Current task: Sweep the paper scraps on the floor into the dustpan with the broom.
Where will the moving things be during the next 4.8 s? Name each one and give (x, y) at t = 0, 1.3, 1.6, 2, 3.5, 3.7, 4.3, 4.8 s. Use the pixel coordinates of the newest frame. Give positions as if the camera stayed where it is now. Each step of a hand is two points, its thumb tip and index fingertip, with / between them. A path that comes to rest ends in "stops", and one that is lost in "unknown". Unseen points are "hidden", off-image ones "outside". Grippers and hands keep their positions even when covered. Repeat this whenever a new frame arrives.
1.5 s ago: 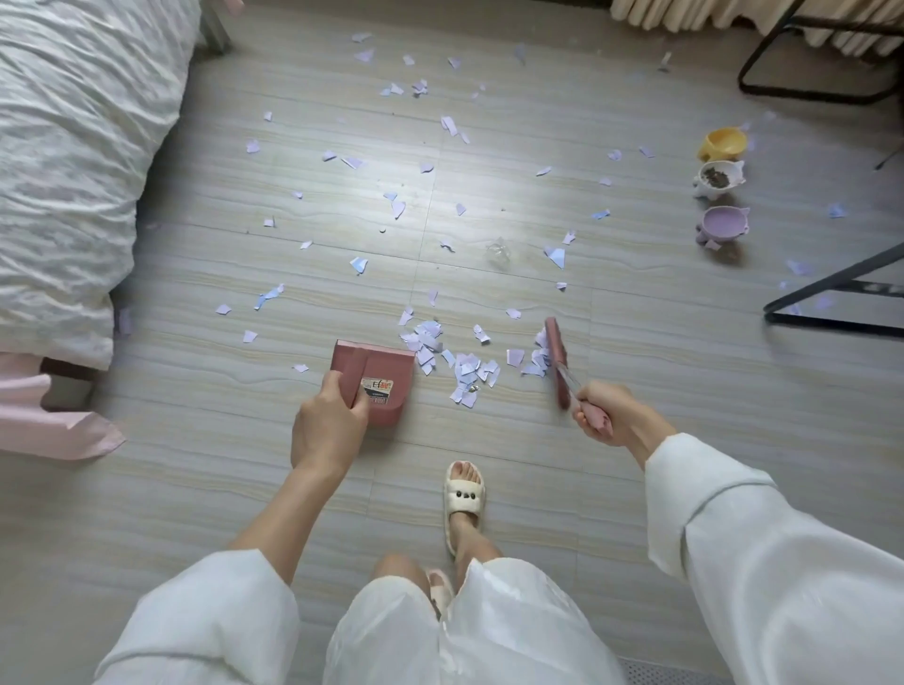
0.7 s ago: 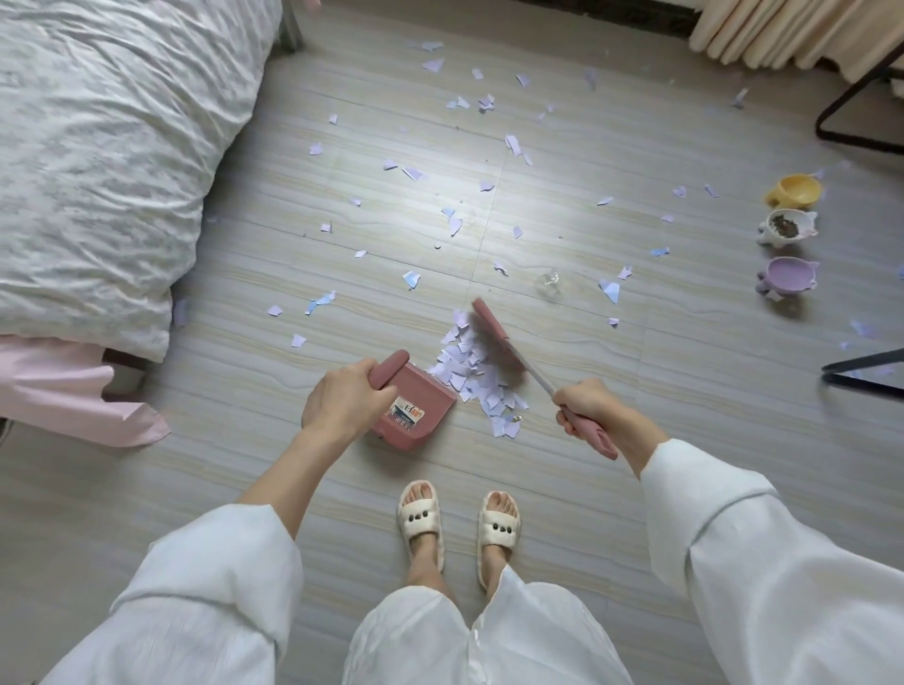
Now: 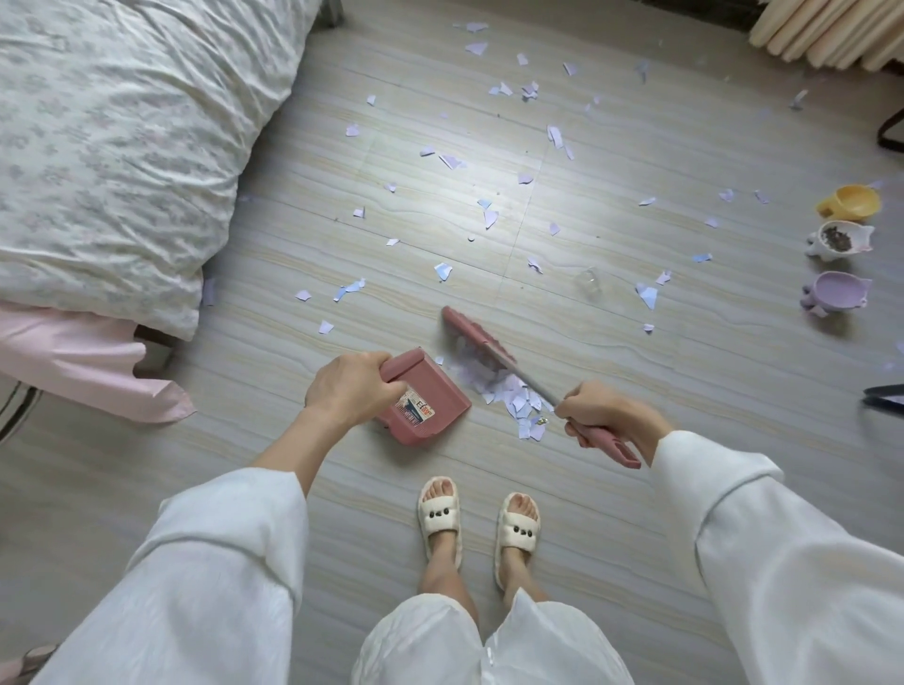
pink broom with metal shaft: (534, 386) (543, 435) (536, 415) (543, 434) (481, 418) (451, 426) (460, 418) (438, 413)
pink long-handled dustpan: (421, 397) (454, 423) (451, 427) (406, 437) (372, 453) stops
pile of pale purple paper scraps: (506, 390) (465, 419) (447, 423) (405, 434) (367, 452) stops
left hand: (394, 382)/(385, 387) (435, 420)/(418, 416) (422, 424)/(400, 422) (387, 433)/(368, 429) (354, 459)/(340, 458) (355, 456)/(342, 455) (342, 451)/(326, 456) (357, 449)/(350, 445)
right hand: (567, 414)/(566, 421) (576, 464)/(581, 475) (583, 441)/(584, 453) (572, 458)/(569, 465) (511, 448)/(509, 453) (491, 444)/(491, 454) (495, 445)/(492, 453) (483, 423)/(484, 433)

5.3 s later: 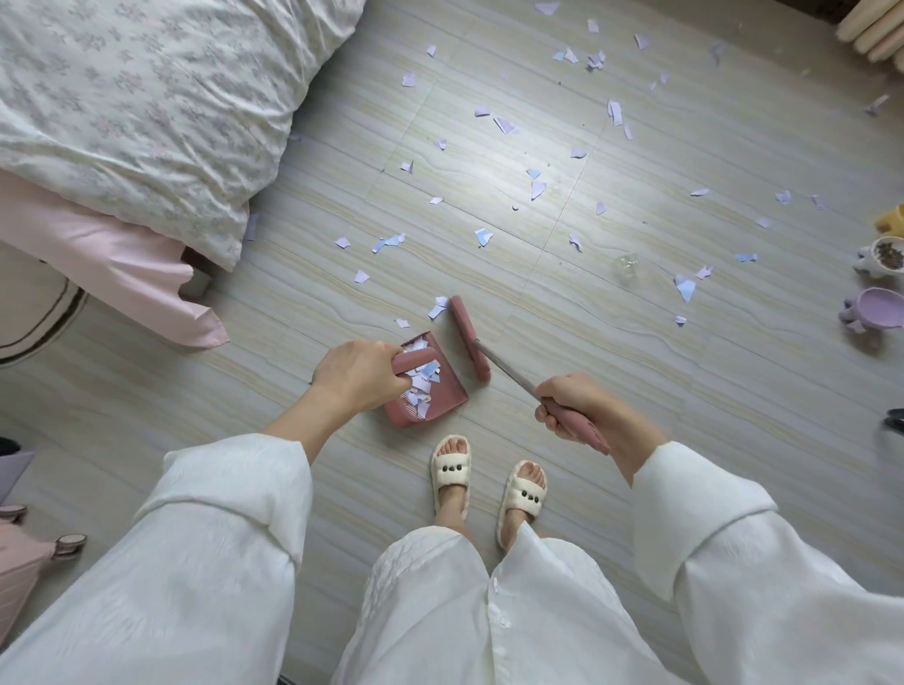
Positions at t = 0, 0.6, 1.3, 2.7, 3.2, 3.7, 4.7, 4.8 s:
pink broom with metal shaft: (511, 373) (508, 357) (495, 387) (464, 367) (436, 362) (462, 297) (411, 218) (404, 224)
pink long-handled dustpan: (425, 381) (414, 380) (381, 390) (372, 399) (366, 401) (338, 363) (346, 235) (341, 233)
pile of pale purple paper scraps: (420, 381) (410, 381) (378, 389) (368, 392) (360, 403) (335, 363) (343, 239) (338, 242)
left hand: (403, 375)/(392, 375) (396, 380)/(382, 379) (382, 390)/(373, 389) (367, 402)/(351, 404) (349, 397)/(340, 399) (313, 361)/(302, 368) (323, 220)/(312, 229) (319, 222)/(308, 229)
right hand: (544, 398)/(538, 400) (550, 380)/(551, 388) (528, 415)/(525, 419) (497, 393)/(492, 397) (485, 374)/(486, 385) (487, 317)/(480, 316) (457, 221)/(457, 228) (454, 223)/(455, 228)

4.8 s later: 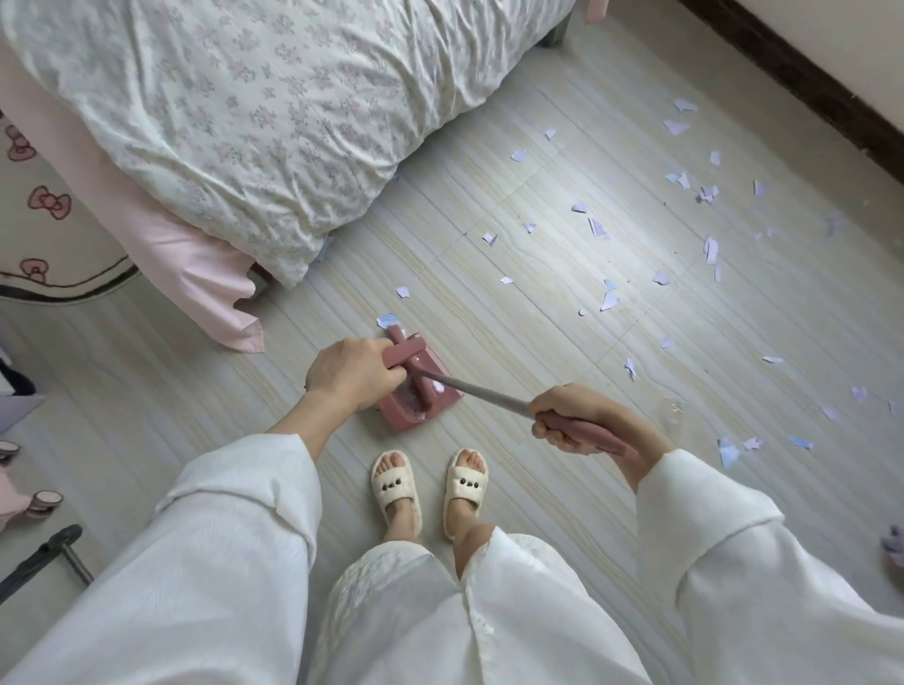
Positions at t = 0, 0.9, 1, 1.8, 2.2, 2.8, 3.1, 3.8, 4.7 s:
pink broom with metal shaft: (483, 394) (412, 311) (408, 307) (386, 306) (338, 265) (369, 322) (369, 321) (380, 371) (532, 200)
pink long-handled dustpan: (417, 384) (302, 389) (300, 383) (286, 369) (269, 356) (269, 368) (273, 371) (282, 380) (434, 188)
pile of pale purple paper scraps: (411, 393) (302, 390) (301, 385) (283, 369) (265, 357) (264, 365) (269, 369) (281, 383) (429, 185)
left hand: (399, 365)/(385, 372) (271, 384)/(263, 394) (268, 376)/(262, 387) (237, 354)/(233, 358) (215, 309)/(196, 309) (207, 327)/(191, 336) (224, 333)/(216, 325) (279, 339)/(270, 350) (432, 191)/(420, 207)
right hand: (535, 413)/(535, 421) (439, 332)/(433, 331) (433, 329)/(428, 329) (411, 324)/(412, 331) (361, 290)/(359, 295) (401, 329)/(408, 336) (406, 333)/(411, 341) (407, 395)/(412, 403) (552, 226)/(549, 228)

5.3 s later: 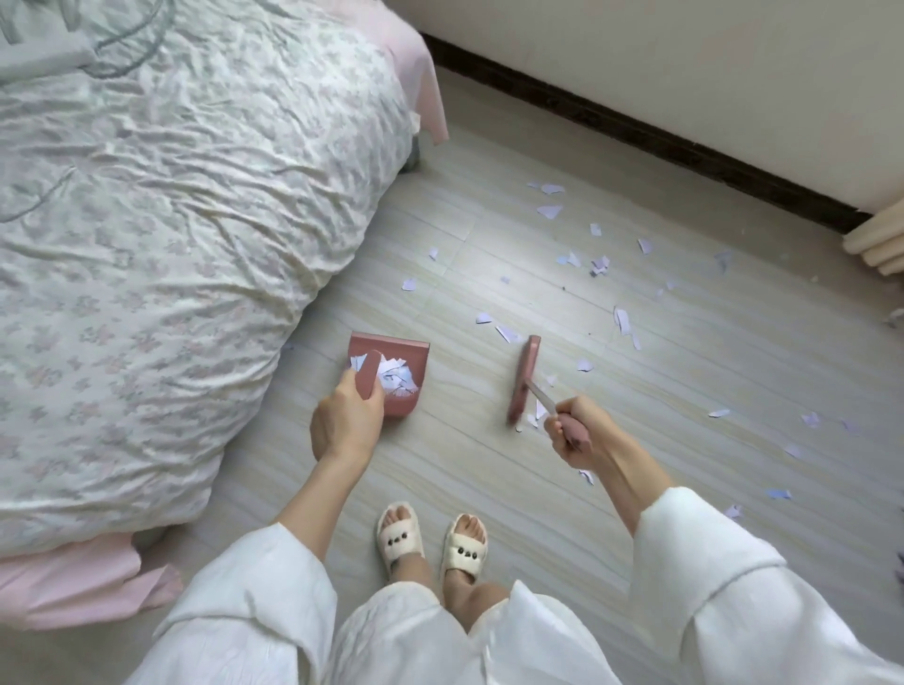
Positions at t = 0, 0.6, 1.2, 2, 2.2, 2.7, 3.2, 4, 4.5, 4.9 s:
pink broom with metal shaft: (541, 397) (343, 312) (279, 336) (447, 272) (451, 238) (545, 236) (573, 163) (588, 126) (567, 219) (541, 286)
pink long-handled dustpan: (388, 373) (291, 393) (242, 384) (368, 287) (382, 249) (437, 197) (473, 132) (506, 35) (492, 89) (438, 160)
pile of pale purple paper scraps: (393, 374) (291, 393) (239, 385) (369, 290) (384, 253) (441, 200) (476, 135) (507, 38) (494, 90) (440, 162)
left hand: (374, 374)/(362, 385) (263, 366)/(261, 380) (212, 376)/(208, 392) (351, 264)/(345, 274) (366, 235)/(361, 248) (423, 182)/(416, 196) (459, 111)/(452, 126) (494, 31)/(485, 43) (476, 84)/(465, 98) (415, 143)/(405, 160)
right hand: (554, 416)/(551, 411) (374, 327)/(371, 331) (313, 345)/(305, 347) (478, 307)/(476, 313) (477, 261)/(480, 269) (600, 262)/(576, 265) (603, 196)/(589, 199) (599, 143)/(592, 152) (594, 251)/(582, 257) (583, 321)/(565, 327)

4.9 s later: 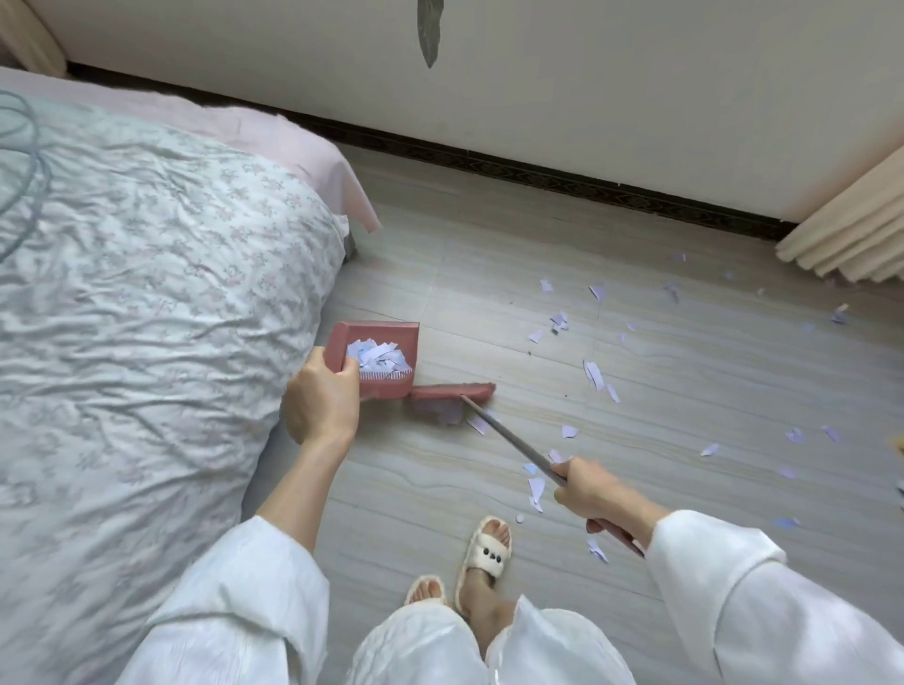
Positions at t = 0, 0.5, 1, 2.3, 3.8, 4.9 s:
pink broom with metal shaft: (517, 443) (490, 500) (560, 530) (796, 661) (603, 550) (528, 569)
pink long-handled dustpan: (374, 357) (337, 470) (390, 544) (600, 529) (428, 501) (350, 552)
pile of pale purple paper scraps: (377, 359) (340, 473) (389, 552) (595, 536) (430, 509) (351, 564)
left hand: (344, 351)/(336, 365) (313, 466)/(307, 473) (372, 526)/(362, 522) (570, 520)/(559, 516) (420, 512)/(404, 507) (331, 560)/(316, 554)
right hand: (573, 486)/(554, 487) (530, 542)/(527, 542) (582, 589)/(559, 573) outside (627, 603)/(620, 601) (530, 596)/(521, 583)

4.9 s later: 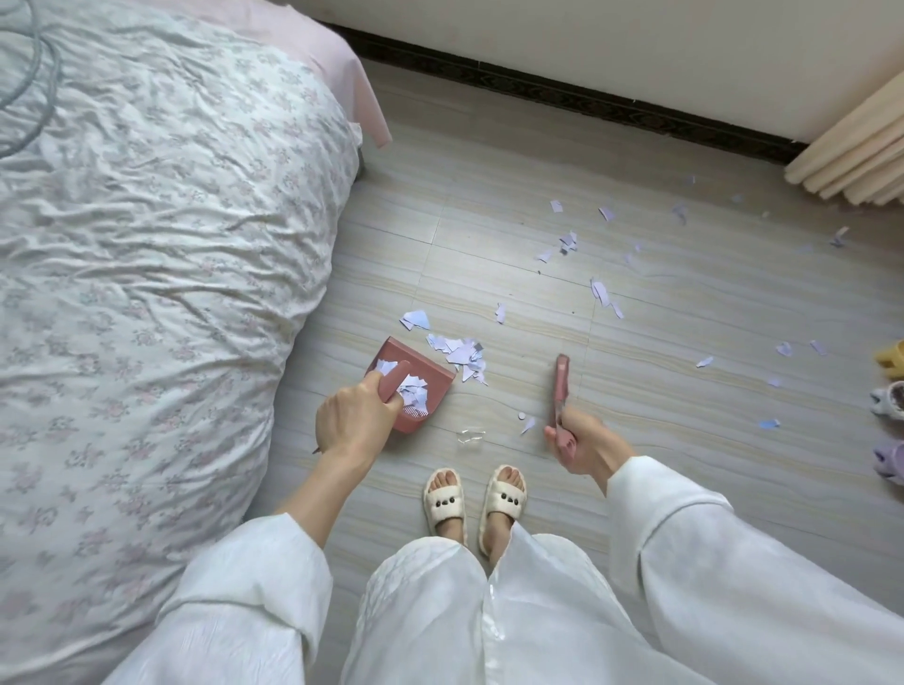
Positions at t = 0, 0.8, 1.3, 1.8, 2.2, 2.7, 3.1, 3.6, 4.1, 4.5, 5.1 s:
pink broom with metal shaft: (561, 407) (528, 338) (479, 364) (509, 369) (481, 384) (516, 394) (541, 465) (506, 550) (485, 519) (448, 429) (398, 422)
pink long-handled dustpan: (410, 384) (384, 388) (386, 374) (389, 380) (396, 394) (387, 415) (395, 485) (398, 554) (376, 565) (324, 506) (313, 471)
pile of pale purple paper scraps: (411, 394) (381, 394) (383, 371) (389, 376) (394, 394) (387, 414) (393, 483) (397, 553) (374, 561) (317, 502) (308, 468)
left hand: (395, 388)/(380, 388) (366, 360)/(358, 357) (365, 340)/(350, 349) (347, 363)/(335, 374) (359, 369)/(354, 371) (342, 392)/(341, 391) (332, 456)/(328, 453) (349, 525)/(332, 520) (328, 538)/(313, 528) (281, 478)/(269, 473) (290, 441)/(277, 439)
right hand: (562, 428)/(555, 417) (547, 364)/(542, 363) (522, 381)/(520, 385) (540, 391)/(536, 394) (526, 401)/(524, 408) (548, 421)/(547, 424) (568, 495)/(565, 494) (550, 573)/(554, 591) (520, 549)/(515, 557) (475, 455)/(468, 457) (451, 428)/(450, 443)

